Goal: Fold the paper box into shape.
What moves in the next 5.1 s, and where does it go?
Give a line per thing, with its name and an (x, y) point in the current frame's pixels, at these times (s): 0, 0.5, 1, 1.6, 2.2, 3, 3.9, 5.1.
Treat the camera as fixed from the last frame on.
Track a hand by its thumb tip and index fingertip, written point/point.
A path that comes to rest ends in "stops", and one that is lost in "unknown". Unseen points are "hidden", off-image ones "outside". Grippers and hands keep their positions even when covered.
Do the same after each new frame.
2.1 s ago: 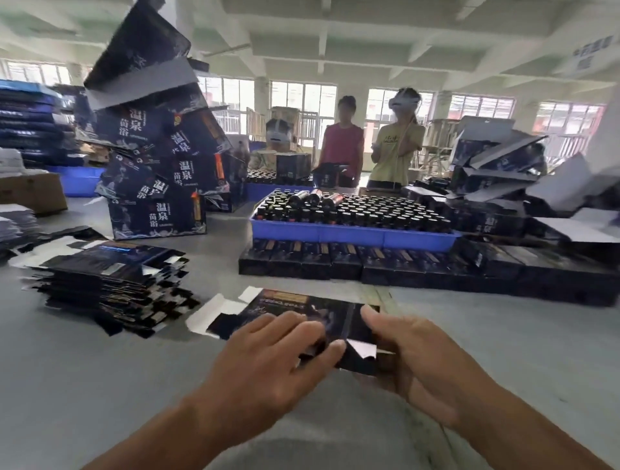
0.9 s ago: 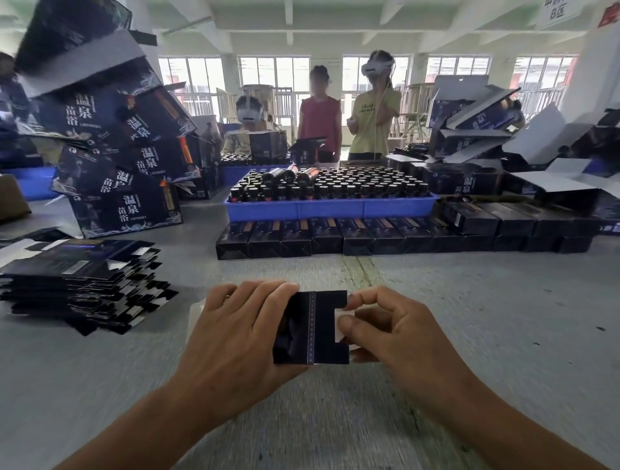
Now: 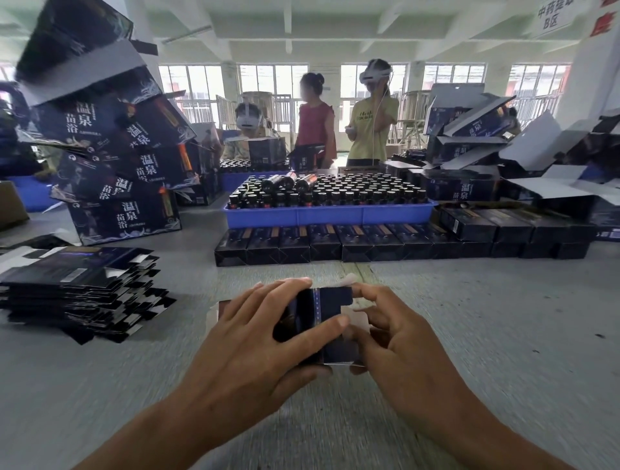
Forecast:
dark printed paper box: (291, 325) (295, 323) (296, 324) (290, 319) (292, 321) (297, 323) (306, 328) (305, 318)
left hand: (327, 363)/(337, 304) (312, 360)/(321, 309) (309, 358)/(318, 316) (295, 357)/(307, 308) (306, 352)/(316, 310) (319, 359)/(307, 278) (335, 366)/(323, 287) (286, 300)/(280, 261)
right hand: (339, 323)/(338, 289) (339, 323)/(343, 286) (340, 330)/(332, 293) (304, 389)/(314, 293) (323, 351)/(331, 288) (334, 328)/(329, 309) (334, 328)/(333, 321) (315, 370)/(317, 328)

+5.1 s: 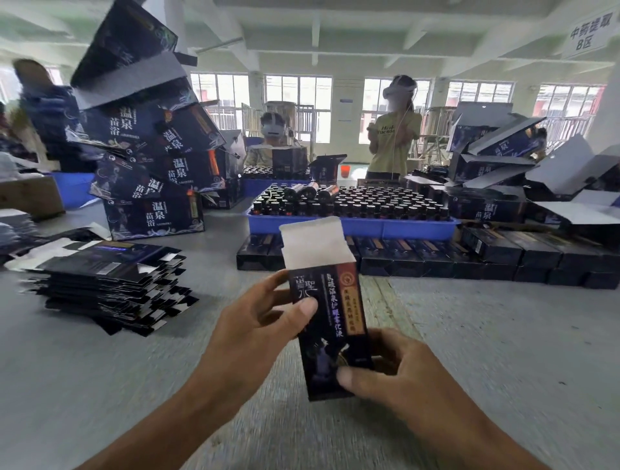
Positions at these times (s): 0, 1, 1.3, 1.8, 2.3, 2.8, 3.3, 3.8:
dark printed paper box: (329, 328) (340, 348) (340, 351) (342, 354) stops
left hand: (314, 309)/(307, 270) (320, 324)/(322, 282) (319, 325)/(324, 286) (314, 311)/(328, 301) (312, 302)/(324, 303) (318, 311)/(327, 278) (320, 307)/(327, 287) (319, 308)/(330, 287)
right hand: (338, 380)/(339, 338) (373, 342)/(378, 283) (386, 315)/(373, 273) (385, 331)/(375, 306) (389, 318)/(377, 289) (386, 318)/(375, 287) (385, 319)/(371, 291) (388, 317)/(370, 294)

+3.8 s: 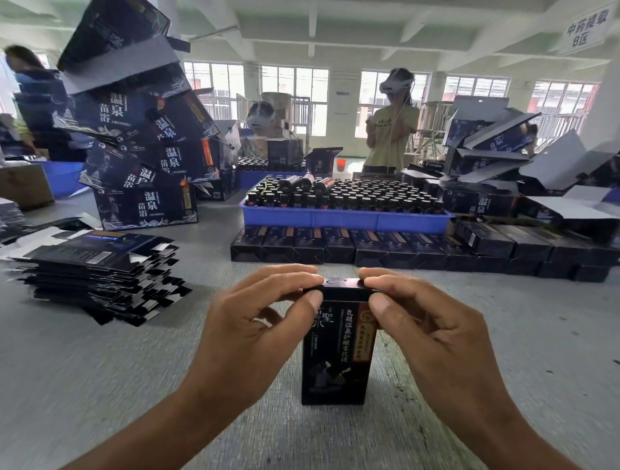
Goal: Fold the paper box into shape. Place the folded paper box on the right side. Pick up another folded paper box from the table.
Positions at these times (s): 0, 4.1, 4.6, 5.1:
dark printed paper box: (89, 249) (51, 245) (57, 239) (136, 233)
left hand: (314, 296)/(324, 276) (107, 289)/(113, 241) (131, 269)/(133, 248) (184, 258)/(197, 245)

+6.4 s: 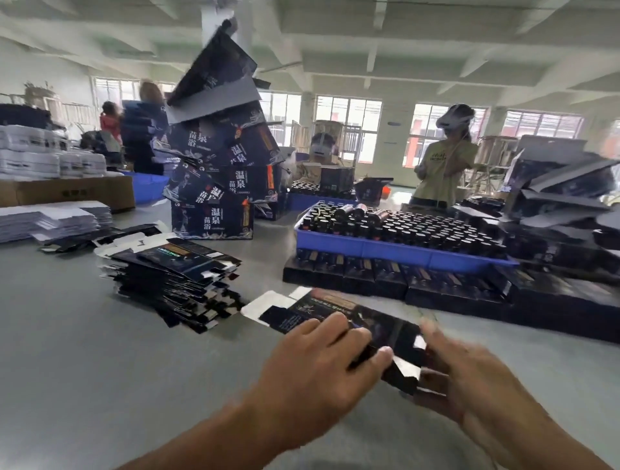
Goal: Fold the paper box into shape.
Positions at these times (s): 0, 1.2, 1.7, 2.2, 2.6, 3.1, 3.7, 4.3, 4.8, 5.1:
dark printed paper box: (349, 334) (352, 368) (371, 363) (375, 364) (374, 363) (371, 360) (373, 359) (373, 362) (370, 356) (377, 364)
left hand: (365, 366)/(386, 341) (384, 439)/(384, 329) (404, 410)/(412, 345) (384, 409)/(404, 354) (370, 408)/(395, 355) (373, 399)/(396, 354) (377, 401)/(402, 357) (380, 401)/(402, 360) (379, 394)/(397, 355) (384, 407)/(402, 347)
right hand: (412, 331)/(390, 349) (420, 383)/(428, 371) (422, 377)/(428, 339) (422, 378)/(436, 344) (424, 382)/(427, 340) (417, 381)/(406, 347) (404, 402)/(417, 367) (401, 404)/(404, 366) (421, 398)/(420, 345) (429, 389)/(417, 361)

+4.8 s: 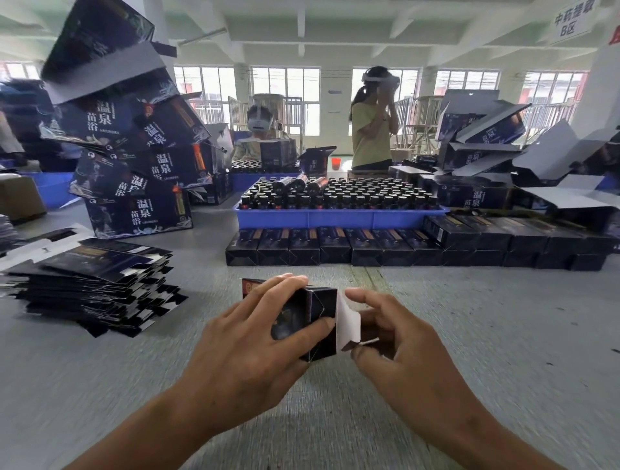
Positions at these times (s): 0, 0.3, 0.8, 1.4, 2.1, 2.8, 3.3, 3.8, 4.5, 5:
dark printed paper box: (295, 318) (299, 324) (312, 330) (310, 328) (312, 323) (319, 333) (322, 338) (326, 344) stops
left hand: (309, 352)/(323, 311) (317, 362)/(324, 302) (335, 362)/(327, 288) (333, 359)/(323, 287) (296, 303)/(298, 268) (303, 306)/(287, 271) (303, 314)/(308, 278) (304, 308)/(313, 289) (305, 309)/(313, 288) (303, 294)/(297, 279)
right hand: (349, 346)/(339, 297) (347, 336)/(339, 313) (342, 333)/(341, 324) (341, 333)/(341, 312) (320, 384)/(326, 336) (353, 334)/(356, 288) (357, 324)/(361, 260) (369, 308)/(349, 276) (373, 290)/(360, 268) (375, 302)/(360, 276)

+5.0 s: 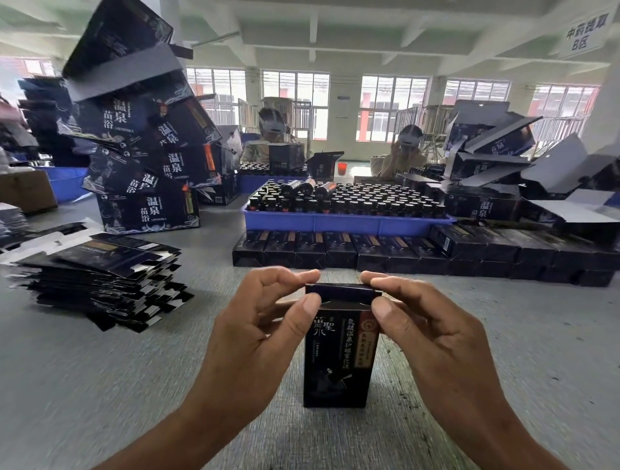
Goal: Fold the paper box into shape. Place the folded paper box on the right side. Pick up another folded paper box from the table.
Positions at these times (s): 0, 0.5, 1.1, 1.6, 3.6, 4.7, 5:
dark printed paper box: (339, 349) (340, 349) (340, 348) (341, 339) (429, 235) hidden hidden
dark printed paper box: (105, 254) (105, 254) (105, 254) (105, 254) hidden (57, 253) (78, 257)
left hand: (313, 297)/(308, 281) (310, 305)/(325, 280) (311, 310)/(324, 287) (322, 330)/(331, 281) (321, 338)/(321, 346) (116, 290)/(122, 248) (135, 281)/(140, 265)
right hand: (385, 308)/(371, 281) (384, 313)/(368, 283) (378, 313)/(362, 295) (367, 310)/(359, 274) (392, 273)/(399, 258) (365, 361)/(363, 342) (366, 365)/(364, 343)

